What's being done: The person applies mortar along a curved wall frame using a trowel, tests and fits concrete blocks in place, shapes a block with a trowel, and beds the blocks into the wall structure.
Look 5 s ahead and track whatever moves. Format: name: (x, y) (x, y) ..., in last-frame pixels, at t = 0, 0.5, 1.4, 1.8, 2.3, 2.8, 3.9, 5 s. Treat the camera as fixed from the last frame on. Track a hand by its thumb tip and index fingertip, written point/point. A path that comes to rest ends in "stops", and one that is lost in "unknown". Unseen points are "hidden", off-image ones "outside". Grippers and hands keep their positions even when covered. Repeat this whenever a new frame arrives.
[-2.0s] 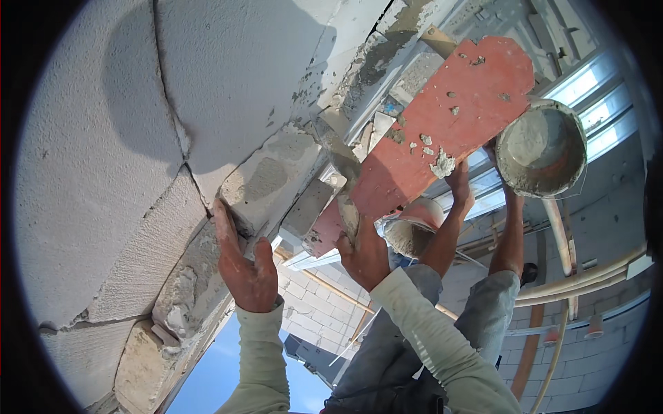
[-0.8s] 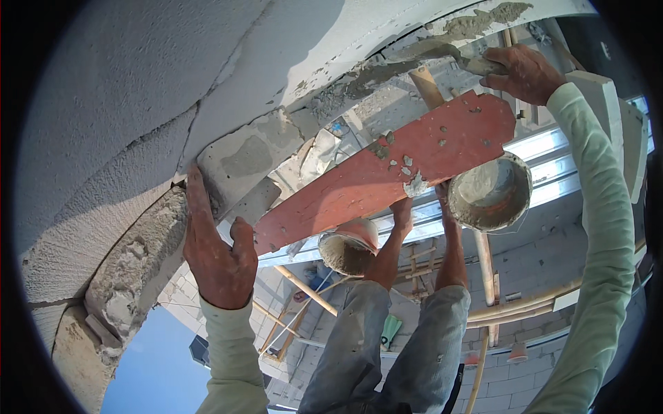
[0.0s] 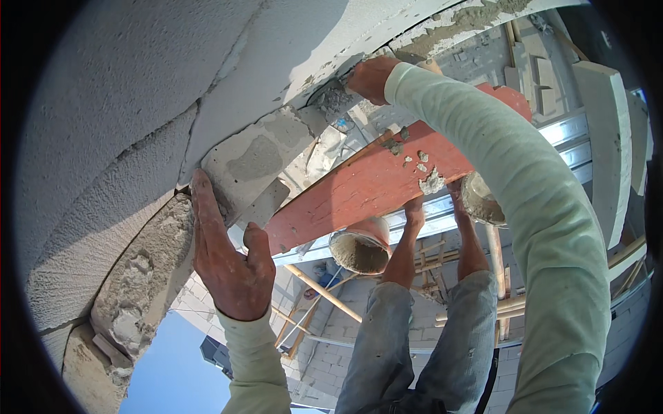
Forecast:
mortar trowel with wooden handle: (340, 91) (370, 90) (397, 68) (386, 63) (469, 136) (521, 203) (508, 197) (364, 77)
left hand: (241, 226)/(202, 173) (243, 224)/(202, 172) (243, 223)/(202, 171) (242, 233)/(201, 173) (237, 227)/(193, 173) (233, 222)/(193, 170) (240, 220)/(201, 167) (270, 210)/(197, 171)
right hand: (371, 86)/(368, 82) (410, 83)/(401, 75) (435, 69)/(431, 57) (446, 61)/(440, 46) (524, 84)/(522, 63) (521, 242)/(528, 230) (514, 234)/(517, 224) (413, 68)/(394, 49)

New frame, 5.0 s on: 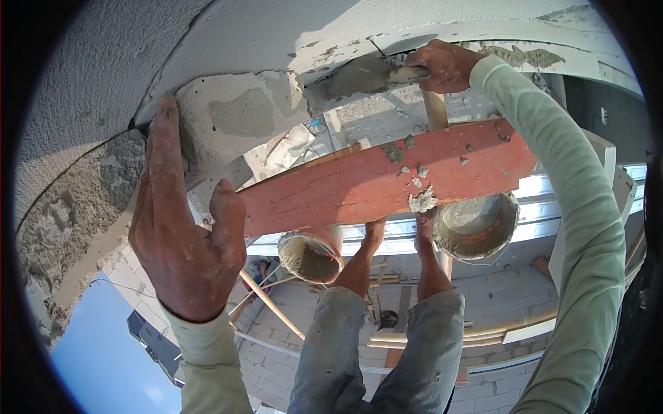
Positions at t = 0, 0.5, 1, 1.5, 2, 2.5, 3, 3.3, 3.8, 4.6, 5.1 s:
mortar trowel with wooden handle: (375, 76) (364, 82) (413, 69) (378, 100) (357, 95) (357, 93) (421, 72) (447, 75) (538, 187) (468, 232) (531, 210)
left hand: (251, 180)/(170, 99) (218, 171)/(173, 102) (221, 169)/(178, 102) (224, 170)/(180, 103) (211, 173)/(184, 102) (205, 181)/(183, 102) (232, 173)/(178, 106) (218, 170)/(177, 103) (198, 181)/(175, 102) (197, 172)/(174, 98) (205, 178)/(174, 100)
right hand: (428, 82)/(414, 59) (420, 86)/(395, 70) (470, 77)/(440, 57) (419, 100)/(408, 96) (395, 91)/(401, 81) (389, 99)/(396, 84) (456, 85)/(460, 68) (479, 93)/(483, 74) (543, 229)/(549, 223) (475, 262)/(481, 257) (544, 245)/(547, 242)

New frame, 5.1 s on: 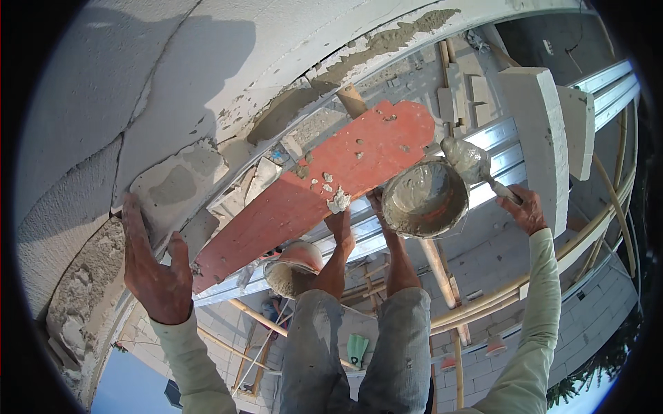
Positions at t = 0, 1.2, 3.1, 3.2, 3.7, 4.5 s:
mortar trowel with wooden handle: (474, 168) (369, 66) (390, 64) (366, 75) (327, 81) (294, 98)
right hand: (500, 197)/(505, 192) (415, 76)/(417, 60) (428, 88)/(429, 86) (409, 102)/(392, 86) (364, 87)/(375, 77) (327, 92)/(332, 77)

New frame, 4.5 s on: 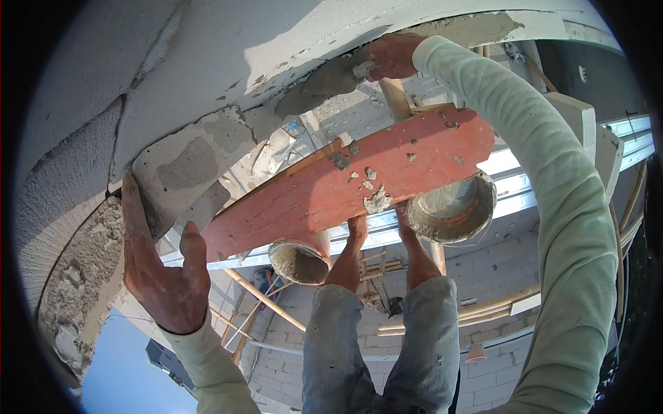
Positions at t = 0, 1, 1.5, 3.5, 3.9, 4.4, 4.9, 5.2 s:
mortar trowel with wooden handle: (342, 76) (477, 220) (500, 229) (468, 215) stops
long white concrete block: (575, 128) (575, 128) (575, 128) (569, 174) (565, 166) (567, 139) (476, 74) (418, 63)
left hand: (180, 228)/(131, 175) (173, 218)/(133, 166) (180, 213)/(139, 159) (571, 146)/(581, 146) (568, 148)/(572, 144) (570, 124)/(583, 111) (424, 89)/(445, 33) (346, 112)/(340, 53)
right hand: (376, 76)/(381, 61) (483, 254)/(492, 250) (489, 270)/(500, 267) (557, 230)/(581, 211) (561, 231)/(578, 211) (603, 208)/(618, 174) (594, 105)/(584, 52) (549, 81)/(518, 20)

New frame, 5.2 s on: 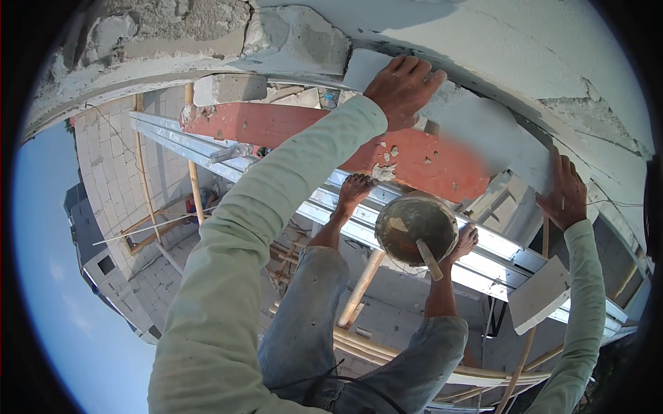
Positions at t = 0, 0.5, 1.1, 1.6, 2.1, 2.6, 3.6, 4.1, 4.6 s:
long white concrete block: (471, 119) (463, 105) (464, 99) (492, 107) (506, 116) (483, 101) hidden hidden (366, 49)
left hand: (410, 106)/(440, 72) (410, 94)/(436, 62) (403, 92)/(427, 69) (400, 91)/(423, 67) (483, 107)/(508, 96) (490, 109)/(505, 97) (340, 140)/(354, 119) (351, 155)/(346, 119) (355, 164)/(344, 120)
right hand: (547, 193)/(555, 143) (544, 176)/(550, 128) (549, 165)/(550, 113) (562, 174)/(582, 152) (596, 184)/(593, 179) unknown

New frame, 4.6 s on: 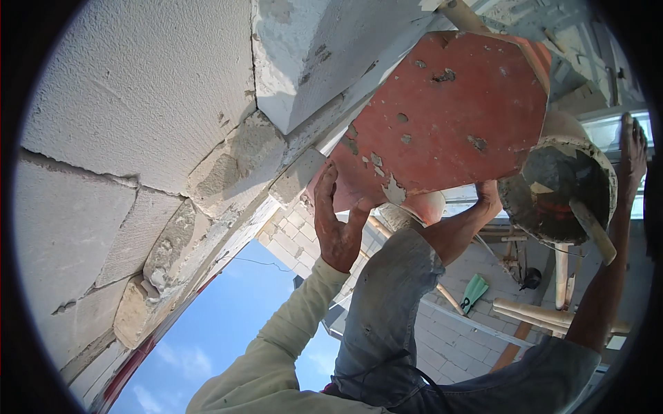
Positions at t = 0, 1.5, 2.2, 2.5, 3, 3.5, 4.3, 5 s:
long white concrete block: (326, 52) outside outside outside outside outside hidden hidden
left hand: (368, 201)/(330, 164) (377, 63)/(289, 38) (350, 64)/(265, 40) (349, 65)/(273, 40) (344, 83)/(266, 66) (358, 63)/(274, 37) outside unknown

